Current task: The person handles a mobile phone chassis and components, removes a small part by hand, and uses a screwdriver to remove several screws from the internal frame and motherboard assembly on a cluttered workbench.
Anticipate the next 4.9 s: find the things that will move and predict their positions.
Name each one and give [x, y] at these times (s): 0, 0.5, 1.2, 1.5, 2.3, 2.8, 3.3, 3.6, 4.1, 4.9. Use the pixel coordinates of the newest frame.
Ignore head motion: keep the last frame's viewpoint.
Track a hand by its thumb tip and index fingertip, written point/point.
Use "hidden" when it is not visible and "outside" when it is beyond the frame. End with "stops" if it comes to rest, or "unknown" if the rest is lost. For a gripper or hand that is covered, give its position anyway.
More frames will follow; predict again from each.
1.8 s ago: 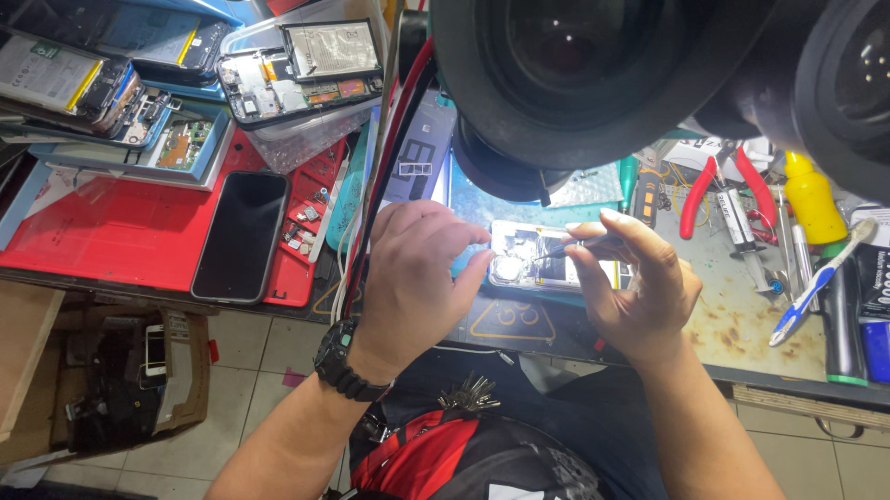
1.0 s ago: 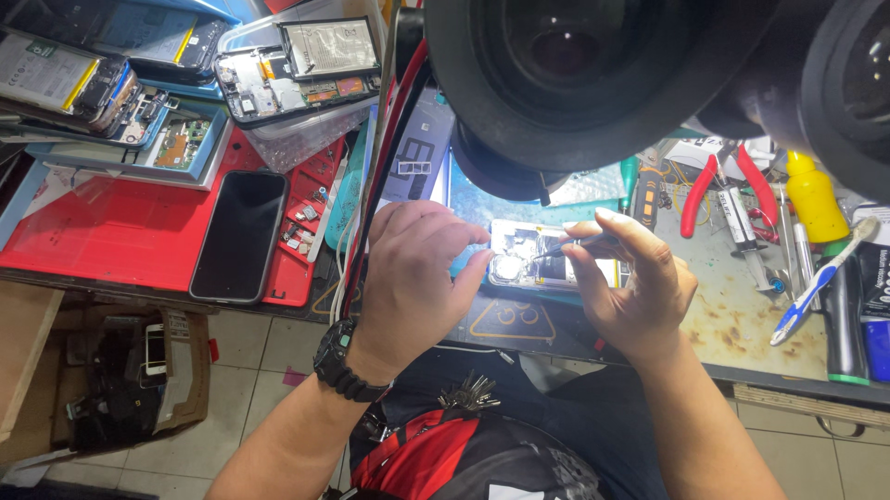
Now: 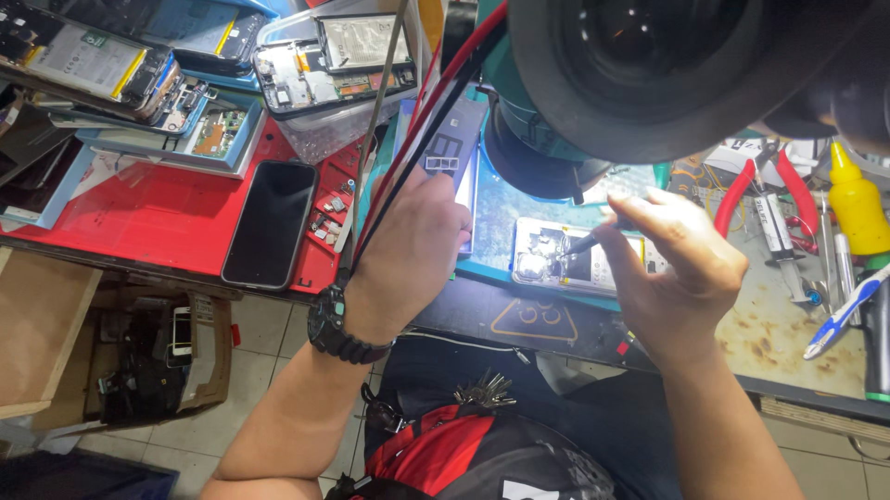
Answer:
metal precision screwdriver: [590, 240] [587, 238] [633, 269] [638, 270] [628, 275] [608, 264] [595, 269] [593, 258] stops
left hand: [465, 235]/[460, 237] [463, 216]/[458, 210] [537, 270]/[531, 260] [548, 275]/[533, 266] [555, 281]/[538, 269] [549, 298]/[550, 267] [550, 302]/[549, 268] [475, 230]/[470, 216] [465, 228]/[451, 225] [524, 268]/[516, 261]
right hand: [601, 225]/[616, 193] [593, 233]/[607, 194] [624, 275]/[700, 237] [625, 278]/[704, 239] [612, 275]/[678, 235] [585, 265]/[627, 225] [583, 275]/[609, 242] [597, 260]/[612, 218] [594, 256]/[606, 217] [591, 247]/[600, 214]

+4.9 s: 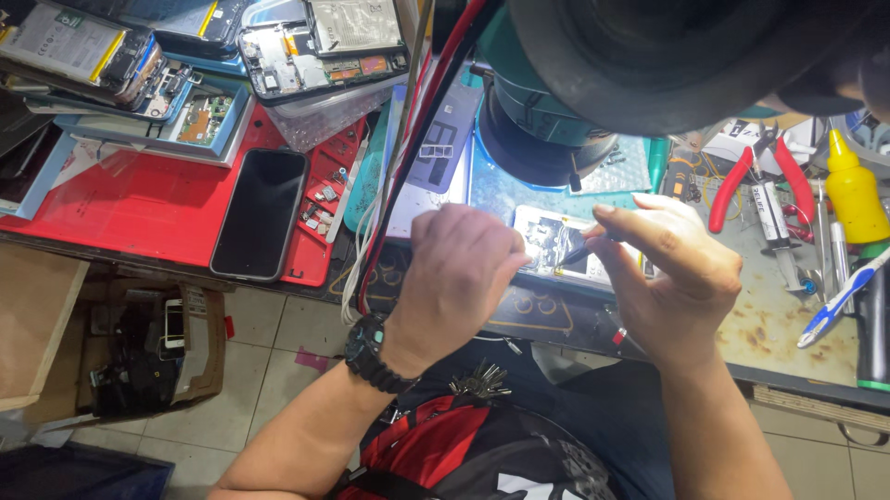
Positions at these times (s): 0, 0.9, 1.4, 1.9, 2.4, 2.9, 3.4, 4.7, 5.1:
metal precision screwdriver: [587, 247] [593, 272] [589, 273] [600, 260] [591, 258] [584, 260] [582, 251] [576, 251] [617, 227]
left hand: [523, 259]/[514, 251] [536, 286]/[529, 273] [542, 291]/[533, 265] [536, 282]/[542, 257] [540, 279]/[546, 260] [538, 279]/[545, 259] [482, 231]/[484, 218] [543, 267]/[533, 259] [539, 266]/[538, 261]
right hand: [591, 237]/[602, 203] [586, 275]/[633, 240] [578, 272]/[630, 242] [588, 259]/[634, 227] [581, 257]/[621, 221] [577, 263]/[606, 229] [577, 249]/[599, 214] [582, 247]/[595, 209] [616, 226]/[656, 186]

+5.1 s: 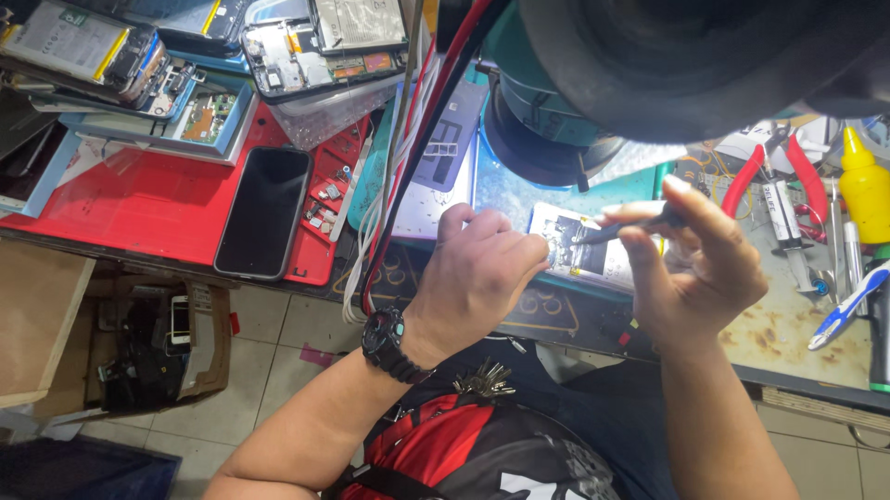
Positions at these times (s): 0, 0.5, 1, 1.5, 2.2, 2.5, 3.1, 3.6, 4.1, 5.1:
metal precision screwdriver: [619, 229] [606, 241] [591, 249] [589, 252] [590, 251] [590, 252] [587, 252] [588, 252] [588, 256] [602, 261]
left hand: [541, 268]/[540, 263] [543, 254]/[533, 250] [544, 255]/[532, 249] [545, 256]/[534, 250] [545, 254]/[535, 249] [539, 249]/[535, 246] [538, 248]/[534, 245] [539, 254]/[531, 245] [540, 265]/[536, 249] [541, 264]/[535, 257]
right hand: [618, 228]/[659, 189] [606, 236]/[650, 201] [581, 247]/[634, 221] [592, 248]/[625, 223] [593, 252]/[633, 229] [600, 254]/[639, 232] [591, 253]/[628, 238] [595, 253]/[631, 238] [595, 251]/[627, 232] [606, 258]/[648, 237]

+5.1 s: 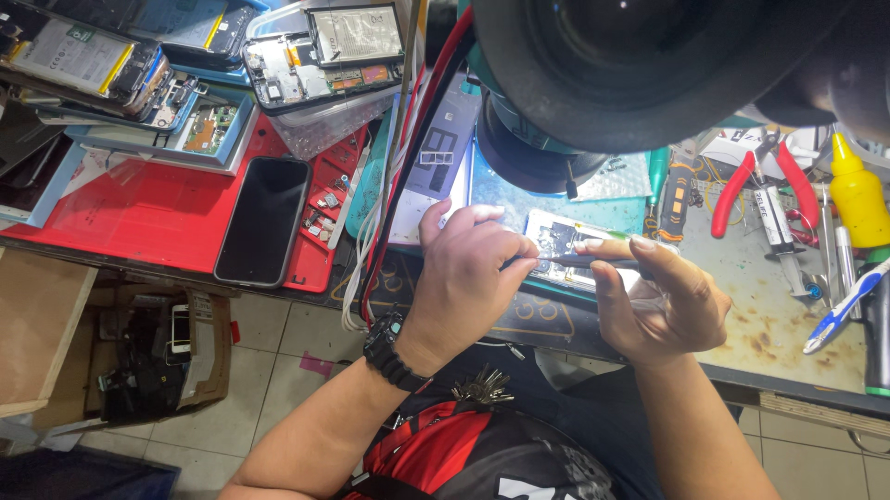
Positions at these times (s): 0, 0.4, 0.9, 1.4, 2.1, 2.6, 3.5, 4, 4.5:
metal precision screwdriver: [595, 261] [596, 260] [593, 242] [583, 239] [587, 230] [583, 231] [622, 231] [630, 238] [607, 279]
left hand: [535, 265]/[528, 259] [534, 265]/[527, 258] [548, 276]/[542, 244] [544, 282]/[537, 241] [536, 299]/[554, 272] [535, 296]/[556, 272] [442, 218]/[442, 226] [475, 220]/[455, 218] [524, 277]/[519, 265]
right hand: [599, 258]/[640, 237] [599, 258]/[643, 232] [590, 234]/[632, 210] [579, 230]/[600, 198] [594, 217]/[610, 178] [590, 224]/[607, 191] [622, 234]/[672, 192] [624, 239]/[692, 194] [599, 285]/[674, 254]

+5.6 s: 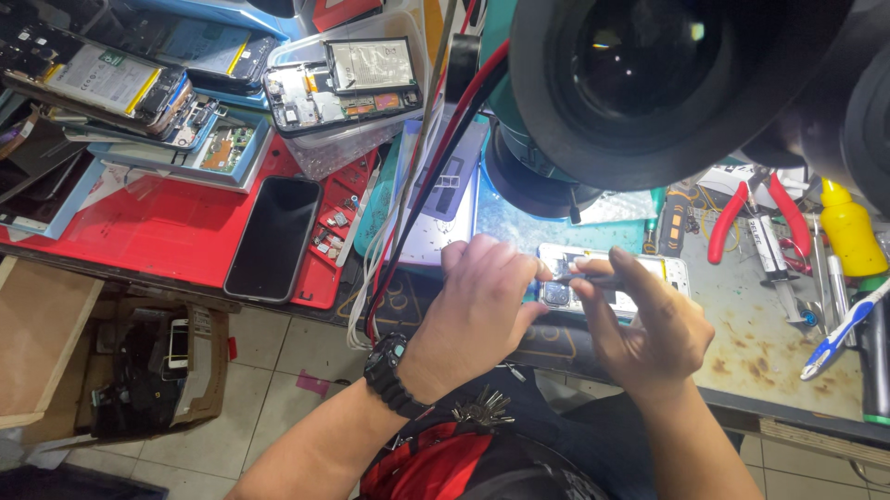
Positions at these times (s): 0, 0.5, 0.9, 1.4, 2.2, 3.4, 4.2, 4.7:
metal precision screwdriver: [592, 278] [585, 260] [584, 260] [577, 255] [591, 302] [581, 288] [569, 281] [564, 281]
left hand: [546, 315]/[544, 279] [533, 297]/[528, 258] [457, 238]/[450, 235] [459, 233]/[458, 246] [536, 305]/[530, 295] [549, 323]/[545, 292] [560, 316]/[547, 240] [560, 315]/[548, 247]
right hand: [579, 275]/[619, 244] [587, 268]/[606, 219] [585, 257]/[601, 218] [589, 250]/[598, 211] [600, 301]/[635, 276] [586, 287]/[599, 256] [573, 272]/[592, 236] [581, 268]/[584, 240]

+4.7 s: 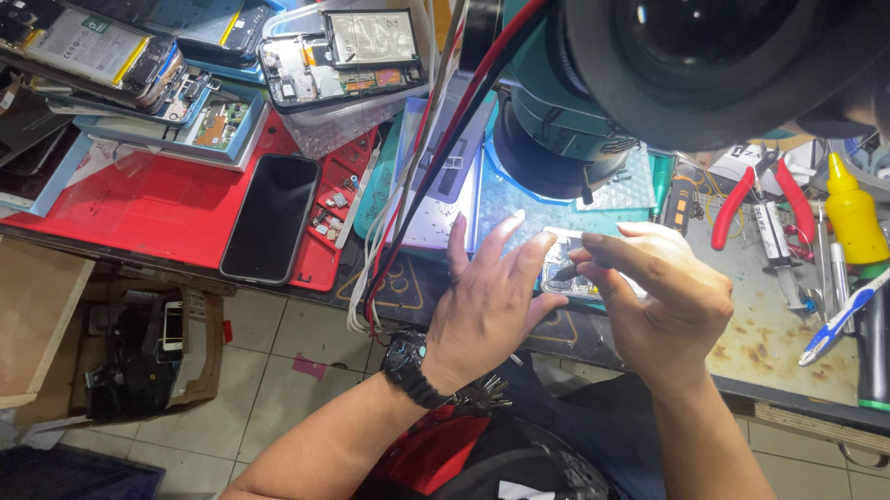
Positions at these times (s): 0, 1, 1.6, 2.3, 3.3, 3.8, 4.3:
opened white phone chassis: [612, 268] [577, 260] [563, 252] stops
metal precision screwdriver: [570, 269] [670, 273] [726, 262] [718, 258] [760, 259] [747, 257] [720, 276]
left hand: [563, 304]/[553, 235] [466, 243]/[464, 211] [449, 220]/[439, 227] [457, 205]/[439, 211] [636, 270]/[629, 269] [637, 291]/[637, 285] [643, 271]/[623, 262]
right hand: [587, 256]/[592, 228] [646, 280]/[666, 236] [708, 263]/[737, 236] [699, 260]/[755, 227] [722, 256]/[828, 251] [716, 257]/[813, 243] [694, 275]/[792, 262]

